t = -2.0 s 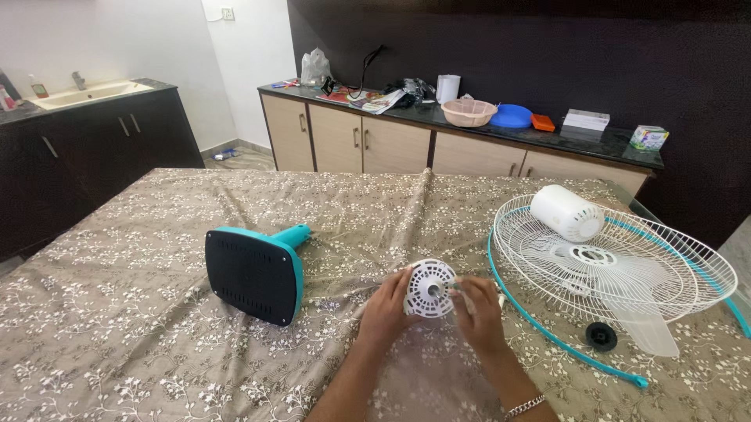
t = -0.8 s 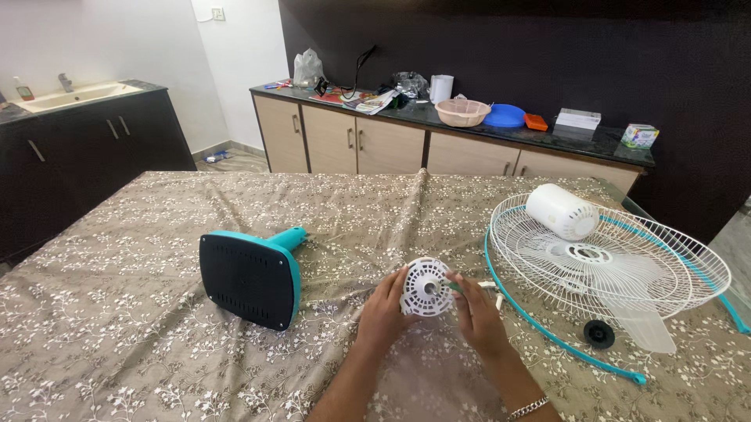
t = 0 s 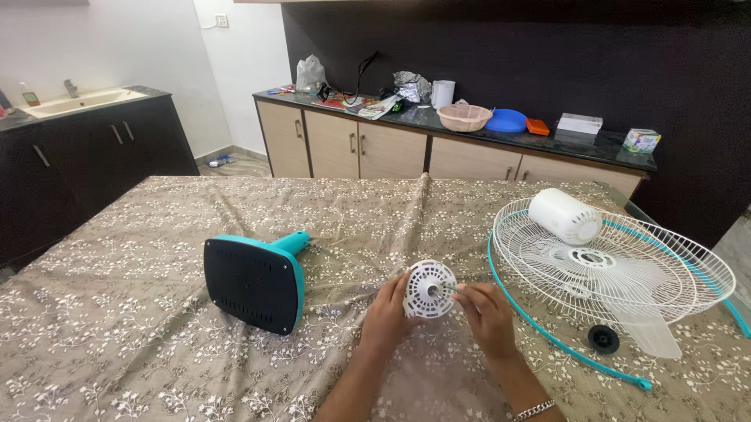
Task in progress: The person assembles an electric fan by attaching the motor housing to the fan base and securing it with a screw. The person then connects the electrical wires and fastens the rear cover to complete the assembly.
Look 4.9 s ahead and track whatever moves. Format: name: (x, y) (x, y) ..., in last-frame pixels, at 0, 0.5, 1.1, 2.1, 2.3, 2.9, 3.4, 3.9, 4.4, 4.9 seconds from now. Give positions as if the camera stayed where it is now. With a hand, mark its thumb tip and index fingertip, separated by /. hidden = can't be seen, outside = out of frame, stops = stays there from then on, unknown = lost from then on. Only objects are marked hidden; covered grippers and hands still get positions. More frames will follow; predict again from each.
green-handled screwdriver: (459, 288) (453, 288) (449, 285) (456, 283) (454, 288) (494, 279) (538, 303) (527, 306) (517, 304) (486, 278)
right hand: (454, 298)/(461, 287) (451, 300)/(451, 289) (449, 293)/(447, 282) (455, 292)/(459, 282) (450, 298)/(457, 282) (484, 274)/(480, 276) (525, 318)/(532, 318) (521, 323)/(530, 321) (512, 317)/(525, 319) (474, 283)/(476, 281)

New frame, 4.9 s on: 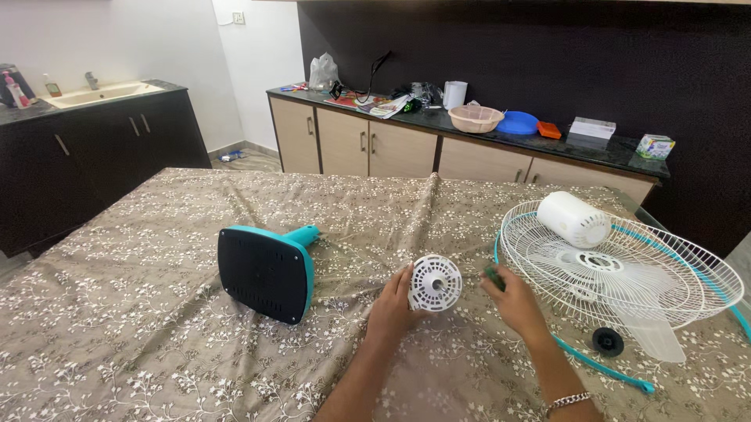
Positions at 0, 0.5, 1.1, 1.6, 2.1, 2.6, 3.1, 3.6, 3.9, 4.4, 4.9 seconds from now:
green-handled screwdriver: (494, 278) (482, 307) (476, 314) stops
right hand: (482, 282)/(483, 280) (478, 316)/(478, 302) (463, 285)/(460, 278) (430, 286)/(428, 278) (424, 296)/(425, 286) (427, 301)/(428, 295) (427, 300)/(427, 295) (428, 298)/(430, 294) (428, 300)/(428, 292) (424, 292)/(426, 281) (469, 283)/(481, 284)

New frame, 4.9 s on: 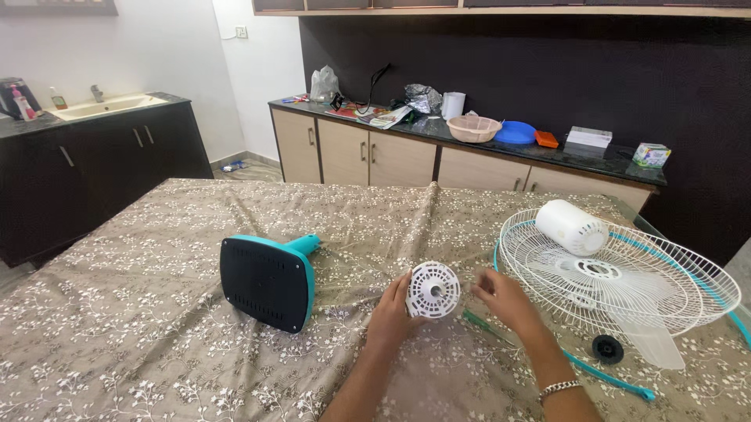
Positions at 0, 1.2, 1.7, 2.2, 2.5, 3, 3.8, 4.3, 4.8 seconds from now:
green-handled screwdriver: (479, 322) (443, 289) (444, 287) (442, 297) (435, 290) hidden hidden hidden hidden
right hand: (468, 289)/(480, 291) (429, 299)/(433, 291) (431, 294)/(436, 287) (429, 306)/(433, 291) (434, 309)/(434, 291) (433, 309)/(426, 296) (431, 309)/(424, 296) (432, 308)/(425, 292) (429, 314)/(420, 295)

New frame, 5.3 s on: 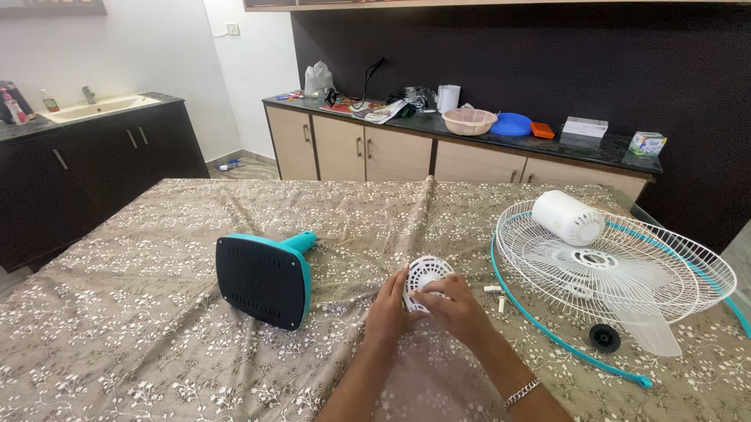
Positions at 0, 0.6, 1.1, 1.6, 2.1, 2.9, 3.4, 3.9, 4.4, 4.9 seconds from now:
fan motor with white vented plate: (427, 282) (427, 283) (425, 283) (425, 284) (424, 284) (430, 285) (443, 289) stops
green-handled screwdriver: hidden hidden hidden hidden hidden (480, 266) (486, 299) (485, 301) hidden hidden
left hand: (427, 318)/(405, 267) (424, 317)/(405, 265) (427, 319)/(405, 265) (427, 318)/(405, 267) (428, 318)/(403, 267) (430, 320)/(406, 269) (426, 322)/(424, 276) (397, 264)/(396, 247) (366, 330)/(376, 262) (369, 342)/(380, 268)
right hand: (419, 305)/(413, 295) (426, 308)/(416, 292) (427, 308)/(418, 292) (423, 306)/(418, 290) (424, 309)/(421, 297) (472, 267)/(465, 259) (481, 302)/(474, 284) (475, 304)/(477, 298) (466, 291)/(472, 290) (458, 277)/(462, 276)

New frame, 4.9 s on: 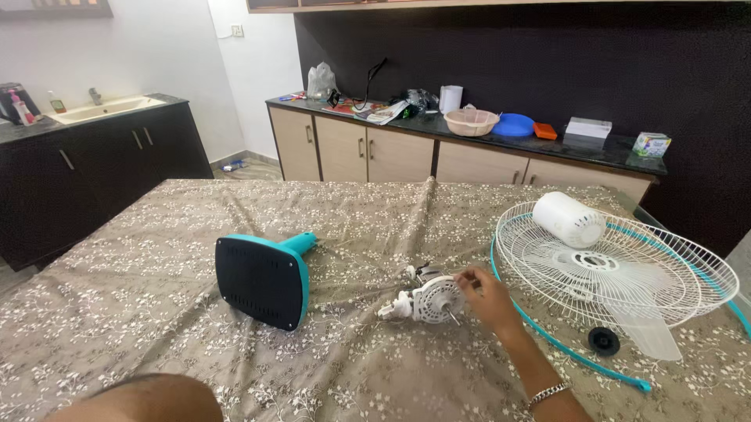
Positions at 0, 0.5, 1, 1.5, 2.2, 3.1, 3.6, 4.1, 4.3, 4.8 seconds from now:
left hand: (364, 341)/(375, 268) (378, 343)/(386, 287) (366, 239)/(369, 233) (389, 307)/(399, 293) (385, 289)/(384, 276) (394, 294)/(392, 281) (393, 292)/(389, 280) (417, 311)/(406, 293) (418, 309)/(410, 293) (401, 295)/(400, 280)
right hand: (457, 278)/(461, 277) (426, 302)/(441, 272) (425, 316)/(439, 275) (429, 313)/(444, 271) (428, 316)/(443, 277) (430, 310)/(449, 282) (459, 287)/(454, 272) (458, 295)/(458, 293) (455, 298)/(458, 294) (442, 308)/(443, 303)

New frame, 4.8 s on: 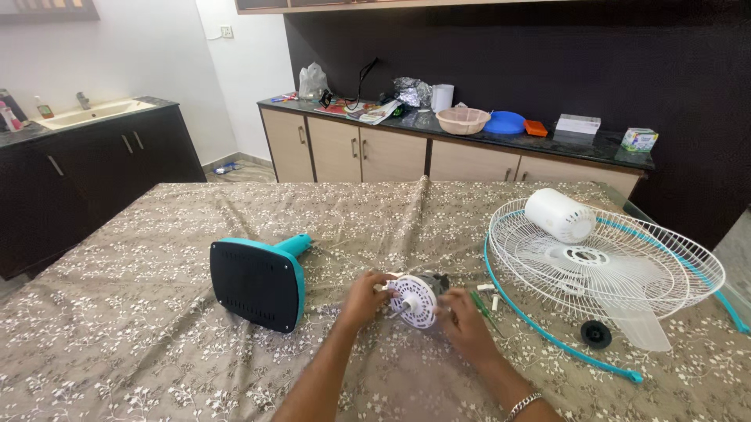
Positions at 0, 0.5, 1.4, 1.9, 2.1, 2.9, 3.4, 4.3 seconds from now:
fan motor with white vented plate: (415, 299) (419, 301) (424, 297) (423, 294) (422, 297) (424, 302) (422, 296) (425, 282)
left hand: (396, 297)/(395, 281) (433, 290)/(390, 276) (406, 330)/(413, 267) (408, 306)/(358, 280) (409, 297)/(373, 300) (415, 293)/(405, 274) (419, 280)/(413, 273) (425, 262)/(416, 263)
right hand: (437, 309)/(438, 303) (446, 298)/(463, 280) (451, 296)/(456, 294) (430, 317)/(455, 291) (429, 325)/(456, 292) (465, 294)/(474, 277) (460, 288)/(470, 268) (558, 241)/(597, 209)

